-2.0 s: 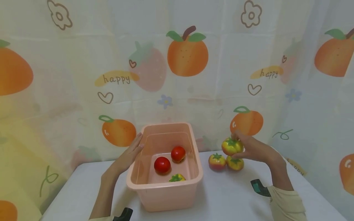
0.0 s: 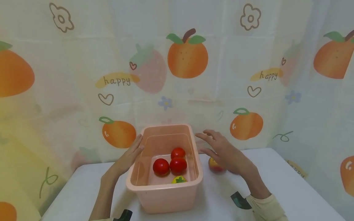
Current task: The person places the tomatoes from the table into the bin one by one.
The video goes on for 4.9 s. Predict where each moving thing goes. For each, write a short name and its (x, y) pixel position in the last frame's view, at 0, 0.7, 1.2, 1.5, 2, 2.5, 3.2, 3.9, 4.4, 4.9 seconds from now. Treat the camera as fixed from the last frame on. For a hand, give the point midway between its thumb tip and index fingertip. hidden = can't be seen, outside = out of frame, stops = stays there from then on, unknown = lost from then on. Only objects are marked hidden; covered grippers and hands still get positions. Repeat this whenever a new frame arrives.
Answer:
right hand: (193, 144) (207, 140) (211, 141) (217, 141) (226, 142) (228, 148) (231, 155) (232, 161) stops

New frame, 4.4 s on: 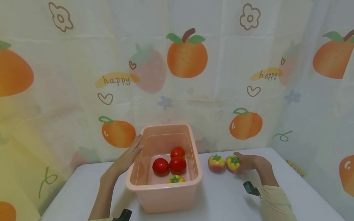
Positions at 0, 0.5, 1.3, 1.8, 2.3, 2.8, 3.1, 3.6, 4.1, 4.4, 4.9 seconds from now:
yellow-topped tomato with green stem: (233, 163) (233, 163) (236, 162) (236, 161) (235, 156) (233, 149) (230, 144) (226, 139) (224, 139) stops
right hand: (230, 163) (230, 163) (232, 161) (233, 163) (231, 157) (229, 147) (224, 142) (219, 138) stops

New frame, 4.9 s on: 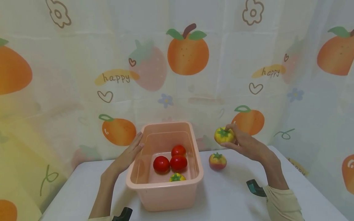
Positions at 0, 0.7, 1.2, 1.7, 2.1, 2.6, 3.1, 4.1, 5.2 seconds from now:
yellow-topped tomato with green stem: (225, 136) (223, 137) (199, 140) (155, 181) hidden hidden hidden hidden hidden
right hand: (221, 138) (219, 138) (196, 142) (175, 153) (193, 142) (203, 139) (210, 140) (213, 157) (214, 165)

